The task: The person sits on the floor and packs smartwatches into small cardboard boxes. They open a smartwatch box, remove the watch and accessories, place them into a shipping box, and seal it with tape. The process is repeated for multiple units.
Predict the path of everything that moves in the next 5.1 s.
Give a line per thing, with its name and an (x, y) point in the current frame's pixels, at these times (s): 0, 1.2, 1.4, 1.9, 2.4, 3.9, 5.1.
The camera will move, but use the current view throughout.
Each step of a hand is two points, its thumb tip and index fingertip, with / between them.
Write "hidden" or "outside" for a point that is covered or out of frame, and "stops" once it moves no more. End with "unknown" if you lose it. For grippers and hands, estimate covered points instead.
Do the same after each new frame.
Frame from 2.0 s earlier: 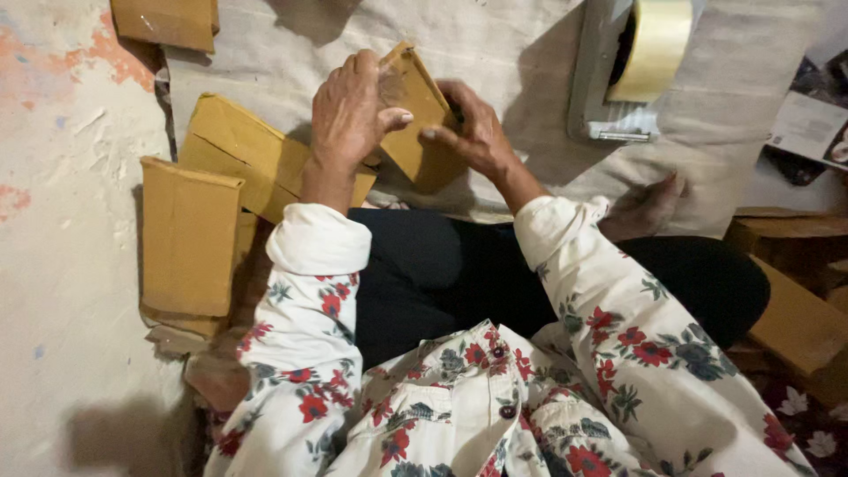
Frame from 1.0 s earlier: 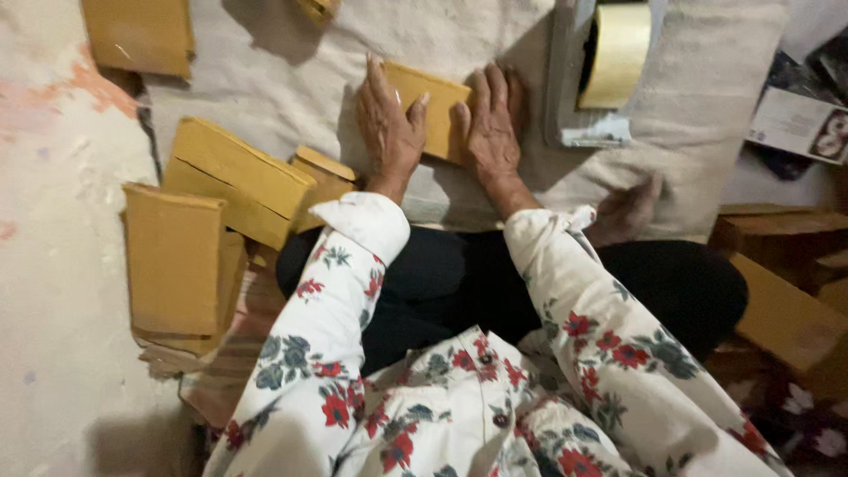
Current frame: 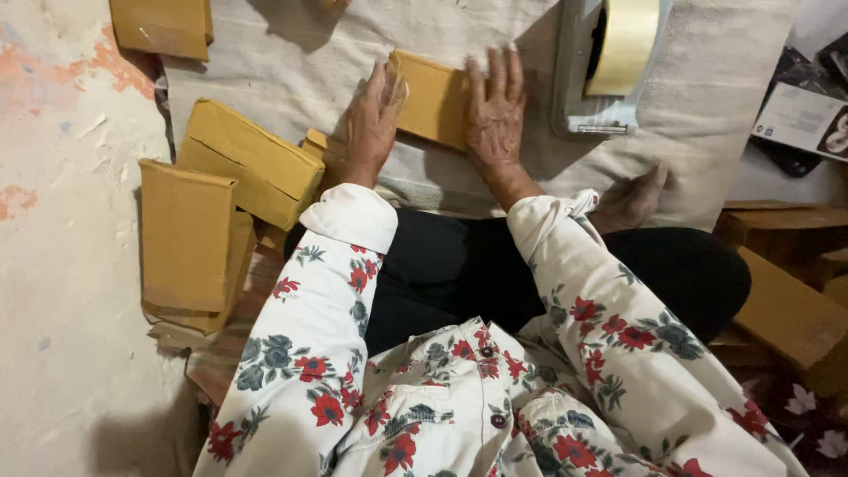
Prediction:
small flat brown cardboard box: (444, 103) (471, 102) (473, 102) (464, 102) (454, 99) stops
strip of clear tape: hidden hidden hidden hidden hidden (569, 148) (529, 149)
left hand: (403, 95)/(378, 59) (417, 133)/(424, 79) (449, 144)/(433, 79) (446, 130)/(433, 69) (538, 130)/(432, 79) (544, 127)/(460, 75) (411, 105)/(383, 97)
right hand: (476, 87)/(472, 53) (452, 85)/(459, 72) (469, 149)/(479, 133) (610, 97)/(615, 110) (605, 83)/(618, 107) (570, 166)/(573, 178) (534, 163)/(540, 166)

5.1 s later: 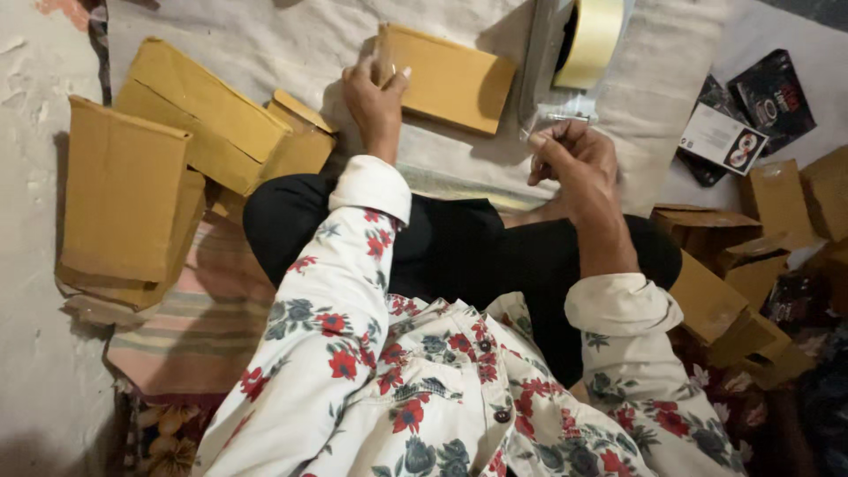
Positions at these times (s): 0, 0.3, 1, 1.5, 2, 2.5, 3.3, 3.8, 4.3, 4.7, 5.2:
small flat brown cardboard box: (444, 80) (452, 78) (456, 77) (457, 73) (462, 68) (465, 65) (459, 65) (451, 67) (454, 70) (453, 73) (463, 63)
strip of clear tape: (531, 126) (477, 94) (386, 50) (399, 53) hidden hidden hidden (406, 58) hidden hidden hidden
left hand: (406, 75)/(377, 62) (410, 70)/(375, 39) (449, 116)/(396, 71) (420, 114)/(397, 68) (395, 40)/(384, 38) (402, 55)/(386, 38) (429, 48)/(398, 48) (435, 65)/(390, 54) (447, 69)/(389, 32) (447, 81)/(407, 31) (440, 121)/(426, 38)
right hand: (535, 140)/(540, 144) (481, 98)/(490, 105) (397, 50)/(422, 49) (404, 59)/(429, 45) (413, 32)/(431, 40) (424, 42)/(434, 44) (450, 75)/(464, 71) (452, 87)/(467, 84) (447, 100)/(465, 47) (458, 86)/(448, 34) (443, 111)/(454, 30)

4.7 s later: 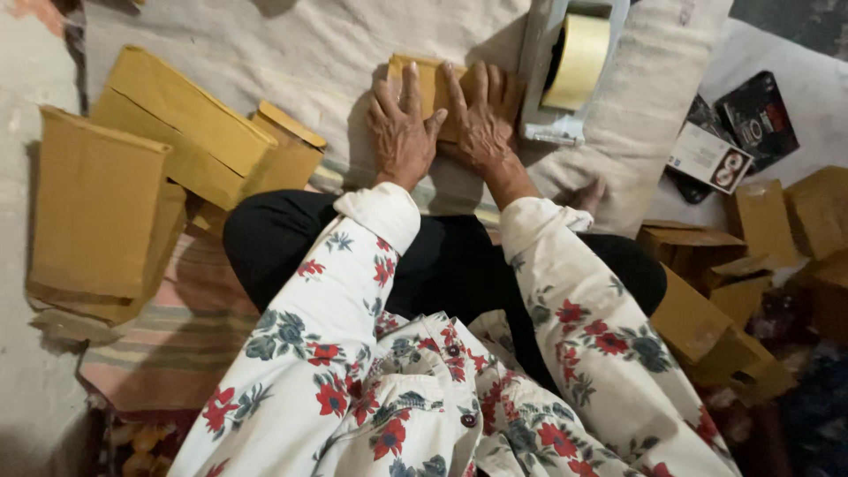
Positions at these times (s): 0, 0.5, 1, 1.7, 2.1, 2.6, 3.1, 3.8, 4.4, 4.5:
small flat brown cardboard box: (453, 101) (463, 91) (461, 88) (444, 103) (429, 88) (437, 84) (441, 82) (436, 90) stops
left hand: (446, 109)/(408, 59) (438, 147)/(426, 65) (417, 136)/(434, 63) (419, 93)/(411, 56) (392, 32)/(375, 21) (397, 32)/(384, 25) (399, 31)/(391, 31) (421, 143)/(427, 53) (417, 135)/(423, 38) (417, 136)/(420, 38)
right hand: (457, 112)/(448, 62) (441, 137)/(456, 59) (452, 141)/(455, 52) (466, 101)/(490, 73) (449, 51)/(463, 39) (418, 54)/(441, 31) (455, 67)/(479, 48) (425, 138)/(466, 52) (417, 138)/(435, 38) (421, 137)/(434, 38)

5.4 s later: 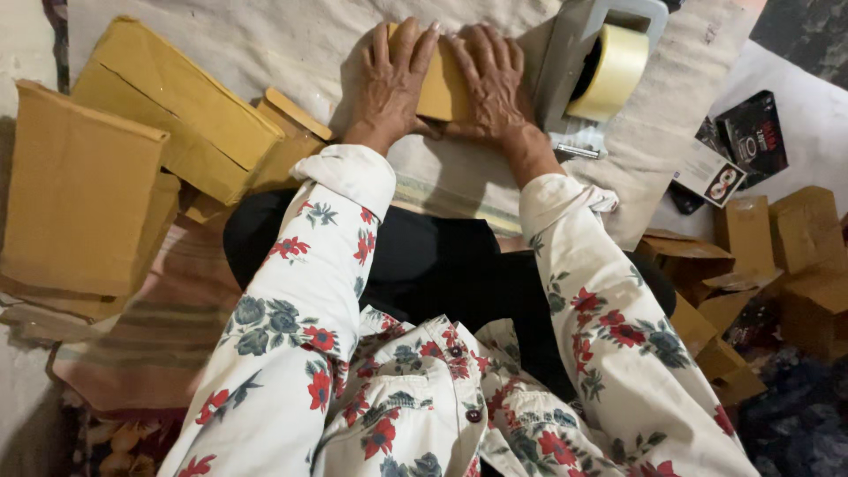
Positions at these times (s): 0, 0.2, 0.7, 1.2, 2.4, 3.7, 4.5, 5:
small flat brown cardboard box: (448, 80) (452, 83) (448, 87) (451, 86) (458, 83) (455, 83) (460, 80) (465, 80)
left hand: (433, 134)/(432, 27) (432, 136)/(432, 29) (429, 138)/(435, 32) (430, 135)/(443, 33) (457, 60)/(433, 24) (457, 45)/(453, 36) (452, 68)/(443, 23) (433, 132)/(458, 55)
right hand: (435, 132)/(455, 37) (438, 132)/(479, 43) (437, 136)/(475, 42) (444, 134)/(464, 39) (469, 64)/(506, 33) (465, 43)/(477, 36) (461, 81)/(494, 35) (463, 137)/(480, 51)

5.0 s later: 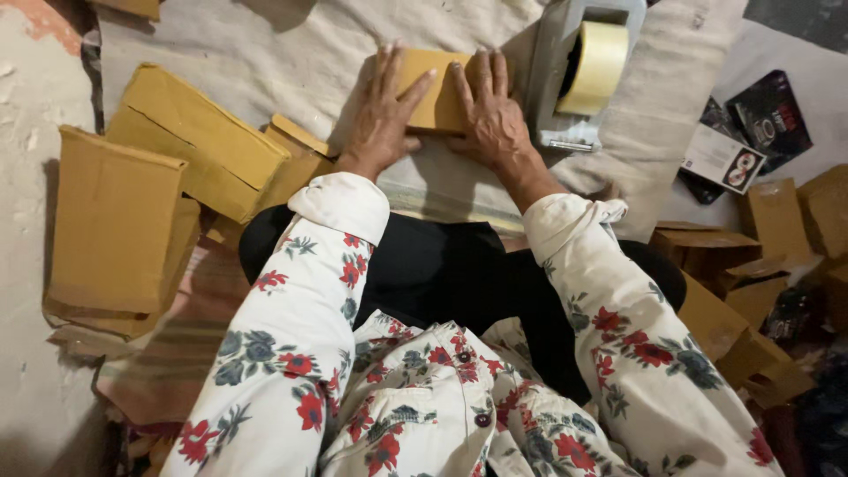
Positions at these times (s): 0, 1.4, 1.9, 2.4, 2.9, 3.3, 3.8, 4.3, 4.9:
small flat brown cardboard box: (443, 91) (427, 99) (422, 93) (420, 95) (433, 96) (432, 97) (429, 94) (429, 93) (435, 87)
left hand: (418, 144)/(433, 69) (442, 142)/(400, 40) (430, 145)/(398, 40) (426, 133)/(421, 41) (439, 139)/(416, 45) (432, 106)/(421, 45) (433, 72)/(412, 26) (432, 74)/(411, 30) (448, 117)/(410, 38)
right hand: (447, 146)/(453, 62) (416, 124)/(465, 56) (409, 154)/(455, 54) (394, 128)/(435, 43) (449, 81)/(469, 62) (446, 81)/(468, 66) (443, 74)/(477, 51) (442, 75)/(469, 52) (434, 148)/(457, 74)

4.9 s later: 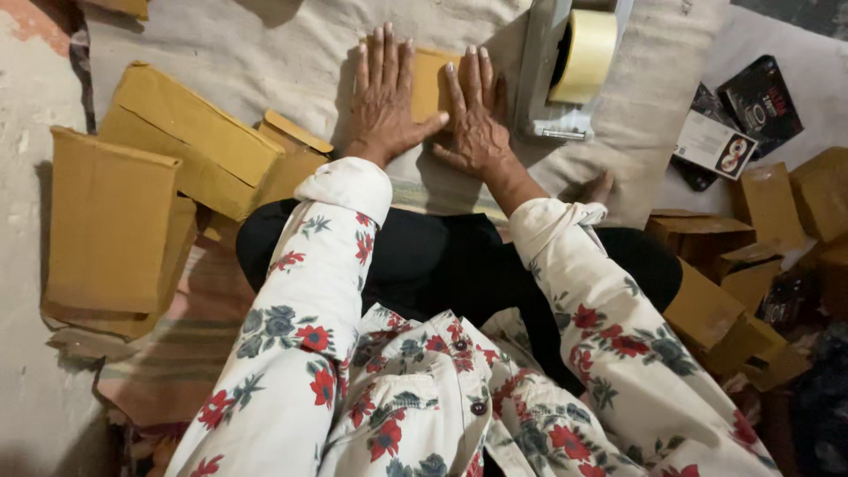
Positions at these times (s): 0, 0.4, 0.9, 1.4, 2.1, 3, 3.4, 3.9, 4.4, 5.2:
small flat brown cardboard box: (431, 89) (429, 101) (438, 101) (427, 96) (425, 86) (462, 266) (583, 225) (808, 233) hidden hidden
left hand: (444, 118)/(405, 40) (430, 156)/(419, 67) (402, 97)/(412, 75) (443, 60)/(410, 36) (382, 29)/(366, 73) (435, 213)/(430, 208) (567, 158)/(535, 109) (413, 224)/(399, 187) (400, 199)/(398, 186) (390, 189)/(399, 133)
right hand: (430, 149)/(452, 75) (449, 151)/(458, 68) (461, 91)/(487, 61) (459, 61)/(480, 33) (466, 48)/(500, 16) (512, 255)/(518, 233) (622, 265)/(600, 241) outside/(839, 195) (654, 145)/(624, 138) (472, 175)/(474, 161)

